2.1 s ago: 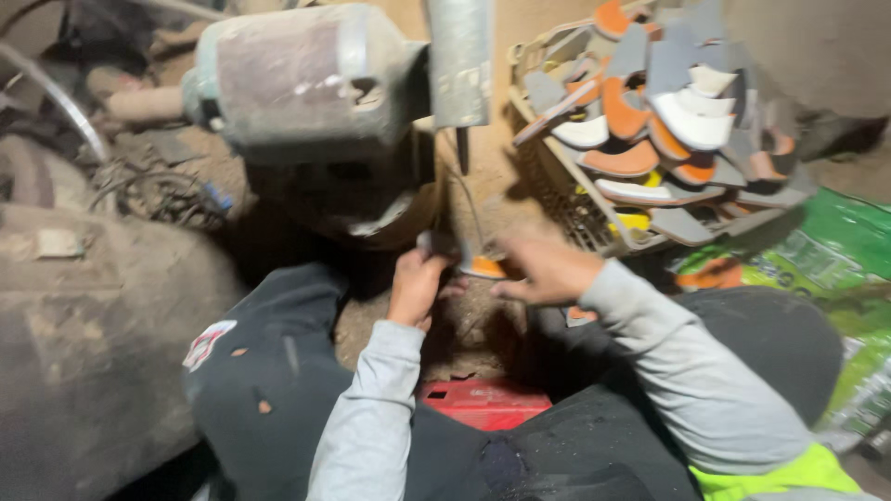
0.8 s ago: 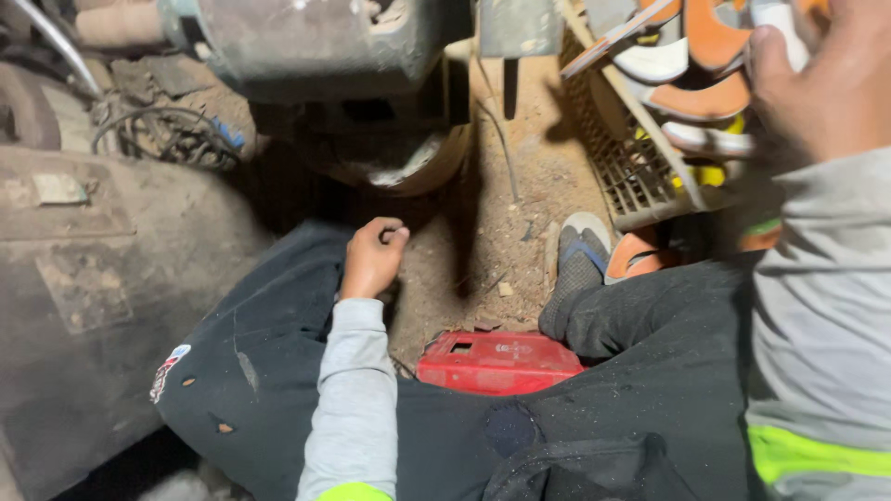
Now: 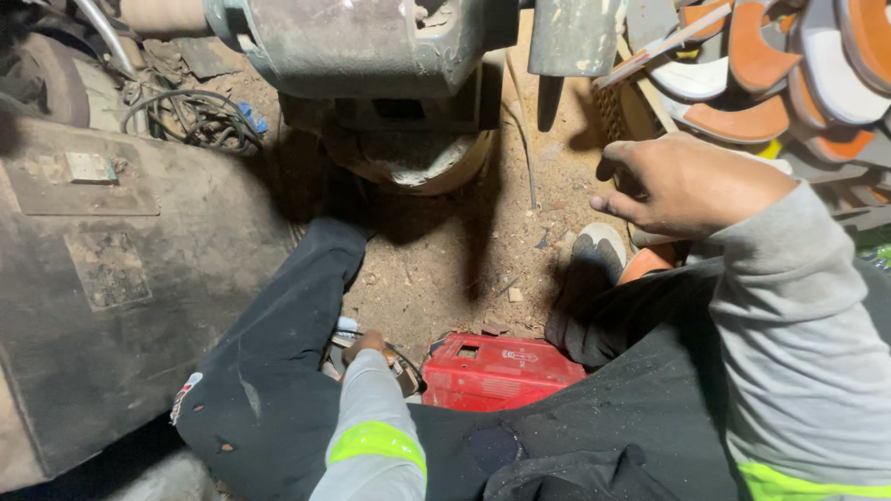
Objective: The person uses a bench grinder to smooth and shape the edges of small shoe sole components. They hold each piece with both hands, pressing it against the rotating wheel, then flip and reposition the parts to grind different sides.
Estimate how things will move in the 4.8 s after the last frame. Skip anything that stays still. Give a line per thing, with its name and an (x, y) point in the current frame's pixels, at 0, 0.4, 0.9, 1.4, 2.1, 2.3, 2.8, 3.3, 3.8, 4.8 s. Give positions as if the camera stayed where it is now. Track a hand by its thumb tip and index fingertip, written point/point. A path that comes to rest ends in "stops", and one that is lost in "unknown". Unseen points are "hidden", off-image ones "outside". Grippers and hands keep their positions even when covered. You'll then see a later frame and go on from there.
orange and grey curved sole piece: hidden (411, 270) (458, 246) stops
orange and grey sole piece with white-striped edge: hidden hidden hidden hidden (368, 320) (403, 284) (495, 266) (610, 190) (602, 154) (600, 146)
beige and grey curved sole piece: hidden hidden hidden hidden (388, 323) (438, 313) (505, 256) stops
left hand: (384, 321)/(361, 338) (420, 272)/(404, 257) (377, 325)/(361, 329) (380, 331)/(363, 328) (382, 314)/(359, 304) (428, 277)/(392, 259) (484, 233)/(493, 238) (577, 235)/(568, 208) (623, 209)/(632, 204) (622, 188)/(633, 191)
right hand: (589, 202)/(611, 163) (556, 223)/(572, 196) (552, 234)/(568, 205) (545, 235)/(560, 204) (538, 235)/(556, 202) (536, 232)/(554, 199) (530, 261)/(534, 213) (603, 178)/(600, 152) (580, 109)/(573, 104) (573, 92)/(569, 79)

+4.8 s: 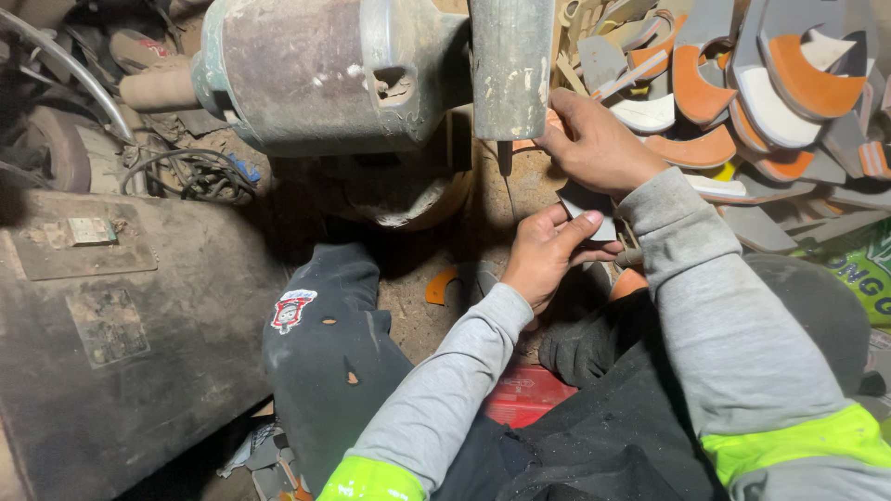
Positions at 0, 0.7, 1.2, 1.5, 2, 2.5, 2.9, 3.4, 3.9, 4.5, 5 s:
orange and grey sole piece with white-striped edge: (568, 178) (569, 178) (559, 185) (551, 189) (566, 174) (562, 190) (560, 189) (552, 181) (545, 179) (536, 172) (535, 167)
left hand: (593, 215)/(605, 217) (598, 221)/(606, 221) (592, 238)/(586, 237) (569, 244)/(564, 236) (594, 222)/(600, 221) (609, 238)/(592, 214) (625, 227)/(610, 209) (610, 233)/(608, 209) (580, 227)/(592, 202) (540, 203)/(553, 218) (533, 190)/(548, 204)
right hand: (537, 132)/(534, 120) (532, 134)/(518, 115) (541, 153)/(524, 130) (544, 161)/(528, 132) (532, 129)/(527, 124) (547, 188)/(554, 161) (547, 184)/(551, 151) (540, 169)/(551, 139) (538, 151)/(544, 125) (537, 140)/(541, 107) (532, 130)/(537, 99)

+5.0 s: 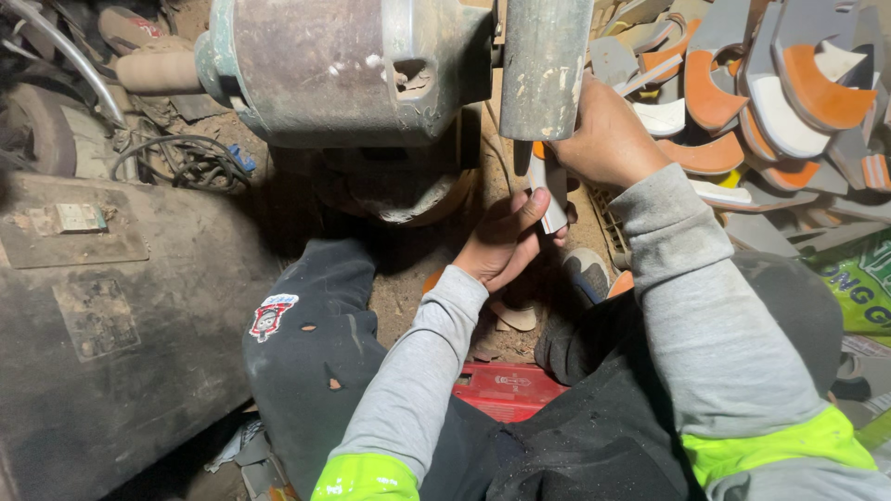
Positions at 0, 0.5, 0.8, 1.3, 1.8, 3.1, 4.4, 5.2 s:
orange and grey sole piece with white-striped edge: (543, 167) (539, 161) (539, 170) (550, 178) (581, 198) (542, 153) (559, 179) (556, 170)
left hand: (541, 190)/(555, 204) (536, 183)/(551, 199) (540, 202)/(554, 215) (574, 225)/(584, 207) (619, 254)/(592, 225) (543, 174)/(560, 186) (631, 226)/(644, 204) (605, 230)/(615, 202)
right hand: (542, 129)/(547, 98) (539, 124)/(554, 99) (541, 136)/(550, 107) (549, 155)/(547, 119) (586, 180)/(576, 152) (536, 118)/(555, 92) (562, 180)/(567, 143) (553, 153)/(556, 120)

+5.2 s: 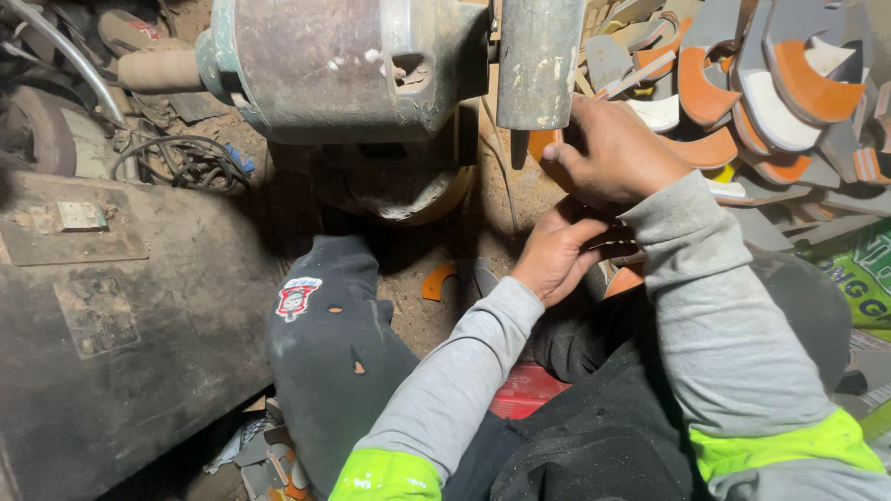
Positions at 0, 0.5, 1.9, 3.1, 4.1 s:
left hand: (602, 226)/(611, 198) (554, 206)/(558, 193) (610, 226)/(623, 210) (640, 212)/(649, 195) (560, 202)/(571, 193)
right hand: (550, 149)/(552, 117) (539, 119)/(545, 95) (541, 157)/(558, 160) (557, 172)/(557, 136) (538, 113)/(542, 101)

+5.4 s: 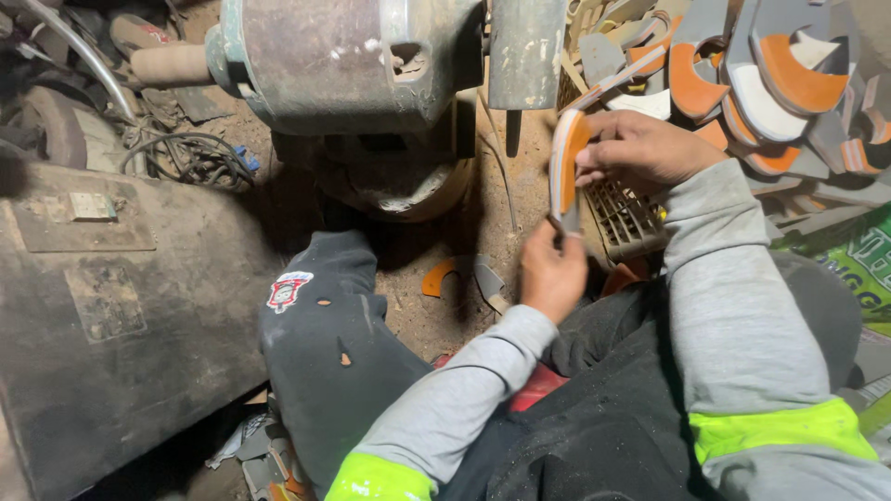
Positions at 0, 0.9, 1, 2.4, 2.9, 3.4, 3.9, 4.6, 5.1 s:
orange and grey sole piece with white-striped edge: (564, 174) (553, 162) (554, 165) (538, 150) (539, 140) (551, 189) (547, 198) (551, 225) (560, 200)
left hand: (572, 236)/(576, 228) (608, 227)/(615, 207) (617, 225)/(626, 209) (555, 192)/(560, 189) (549, 171)/(553, 167) (525, 247)/(527, 229) (502, 232)/(507, 205) (524, 255)/(514, 212) (551, 241)/(528, 220)
right hand: (583, 159)/(562, 158) (554, 148)/(568, 119) (557, 153)/(559, 111) (538, 100)/(546, 73) (532, 79)/(548, 62) (593, 165)/(586, 162) (609, 188)/(588, 166) (598, 202)/(579, 174) (585, 174)/(569, 159)

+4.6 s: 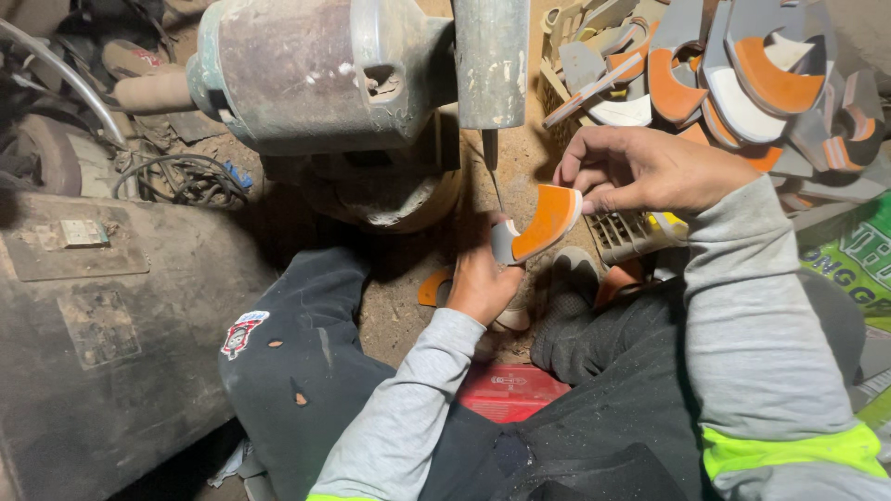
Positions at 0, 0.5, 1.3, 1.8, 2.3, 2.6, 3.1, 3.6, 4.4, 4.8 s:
orange and grey sole piece with white-striped edge: (539, 232) (547, 208) (552, 189) (513, 165) (510, 161) (510, 161) (505, 168) (497, 182) (487, 194) (486, 197)
left hand: (515, 263)/(503, 220) (541, 248)/(517, 228) (538, 235)/(525, 241) (500, 206)/(493, 191) (498, 201)/(494, 188) (496, 200)/(492, 187) (480, 204)/(475, 196) (452, 217)/(458, 206) stops
right hand: (583, 210)/(563, 182) (569, 182)/(553, 167) (567, 161)/(559, 154) (534, 149)/(542, 102) (527, 141)/(539, 91) (525, 140)/(538, 90) (520, 142)/(534, 101) (513, 157)/(527, 120) (507, 170)/(525, 145) (507, 174)/(522, 148)

